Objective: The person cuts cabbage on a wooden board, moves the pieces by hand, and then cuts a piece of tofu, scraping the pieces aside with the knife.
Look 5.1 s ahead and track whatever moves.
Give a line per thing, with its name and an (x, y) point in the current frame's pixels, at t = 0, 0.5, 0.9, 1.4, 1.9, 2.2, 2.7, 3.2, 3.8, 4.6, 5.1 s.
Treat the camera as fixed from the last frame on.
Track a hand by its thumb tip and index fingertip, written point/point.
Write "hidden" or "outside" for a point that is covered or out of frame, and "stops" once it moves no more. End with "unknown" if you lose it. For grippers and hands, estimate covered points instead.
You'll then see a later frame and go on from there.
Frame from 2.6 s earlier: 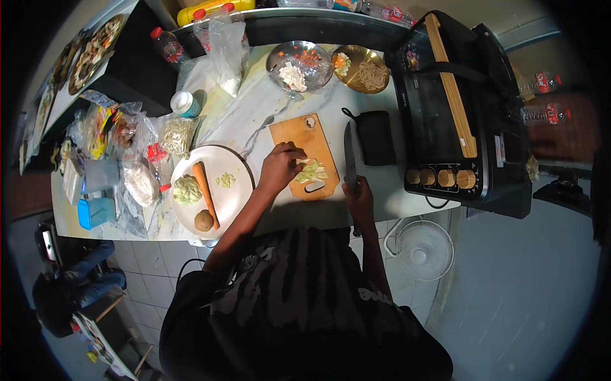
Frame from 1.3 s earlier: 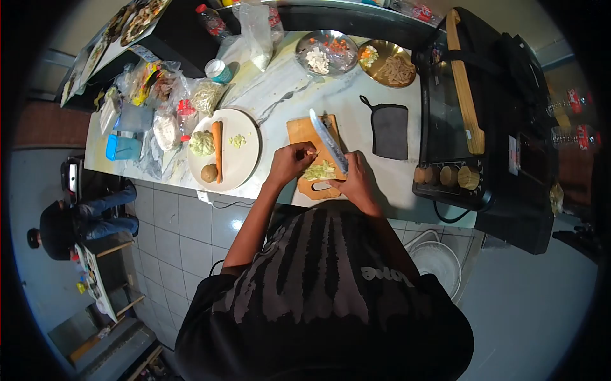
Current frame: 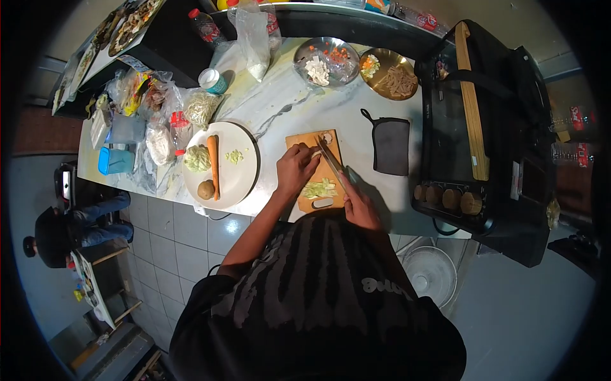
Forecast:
large kitchen knife: (333, 164) (332, 166) (330, 165) (328, 161) (328, 162) (362, 153) (329, 164) (328, 163) (345, 117) (380, 216) (354, 156)
right hand: (350, 198)/(341, 170) (347, 203)/(338, 173) (344, 203)/(336, 172) (340, 199)/(332, 165) (346, 198)/(336, 167) (362, 190)/(363, 158) (341, 201)/(332, 168) (341, 203)/(334, 168) (347, 137)/(351, 133) (383, 249)/(390, 242) (356, 186)/(360, 160)

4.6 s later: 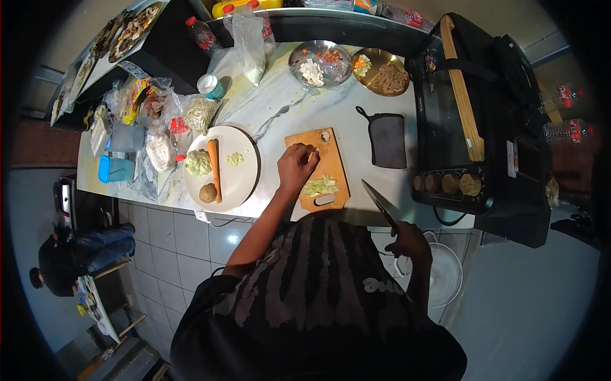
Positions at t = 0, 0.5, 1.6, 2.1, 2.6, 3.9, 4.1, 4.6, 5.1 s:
large kitchen knife: (382, 209) (353, 151) (326, 157) (327, 161) stops
right hand: (387, 241)/(394, 234) (357, 180)/(359, 154) (338, 180)/(333, 160) (341, 185)/(337, 165) (337, 189)/(335, 172) (342, 189)/(340, 175) stops

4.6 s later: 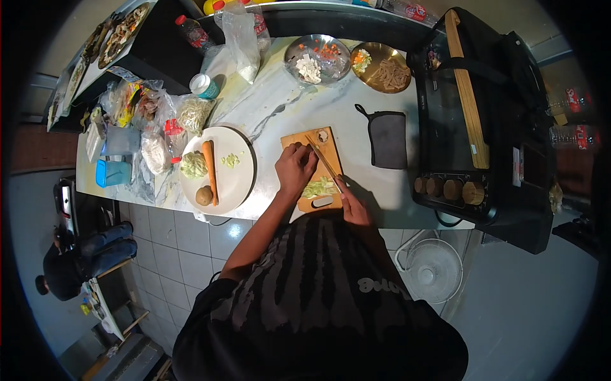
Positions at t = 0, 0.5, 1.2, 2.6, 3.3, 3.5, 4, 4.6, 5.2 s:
right hand: (342, 193)/(338, 174) (341, 192)/(338, 173) (341, 184)/(337, 165) (344, 179)/(338, 168) (339, 185)/(333, 169) (339, 185)/(335, 168) (340, 185)/(336, 169) stops

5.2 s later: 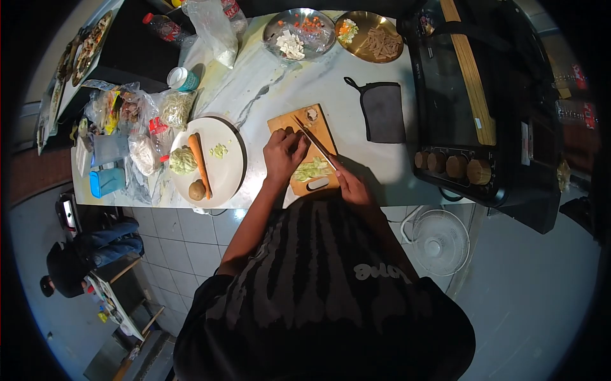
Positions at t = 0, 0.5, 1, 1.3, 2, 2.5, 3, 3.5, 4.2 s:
right hand: (337, 169)/(331, 156) (334, 172)/(331, 155) (333, 169)/(328, 150) (334, 164)/(329, 145) (334, 161)/(334, 147) (328, 179)/(322, 158) (329, 176)/(324, 157) (335, 172)/(327, 154) (336, 172)/(328, 151)

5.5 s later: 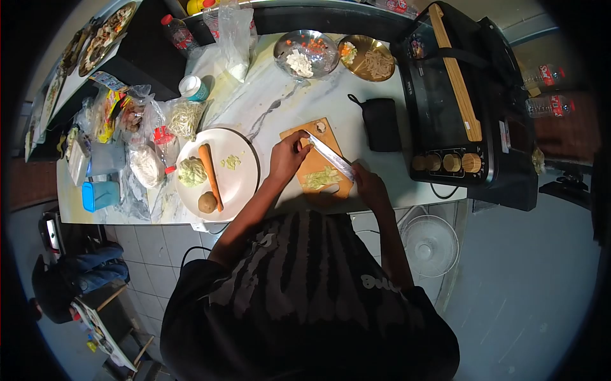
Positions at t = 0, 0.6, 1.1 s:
large kitchen knife: (332, 157) (333, 157) (306, 159)
left hand: (311, 145)/(306, 135) (310, 142)/(307, 136) (294, 168)/(290, 140)
right hand: (354, 168)/(353, 166) (352, 168)/(353, 168) (332, 164)/(332, 163)

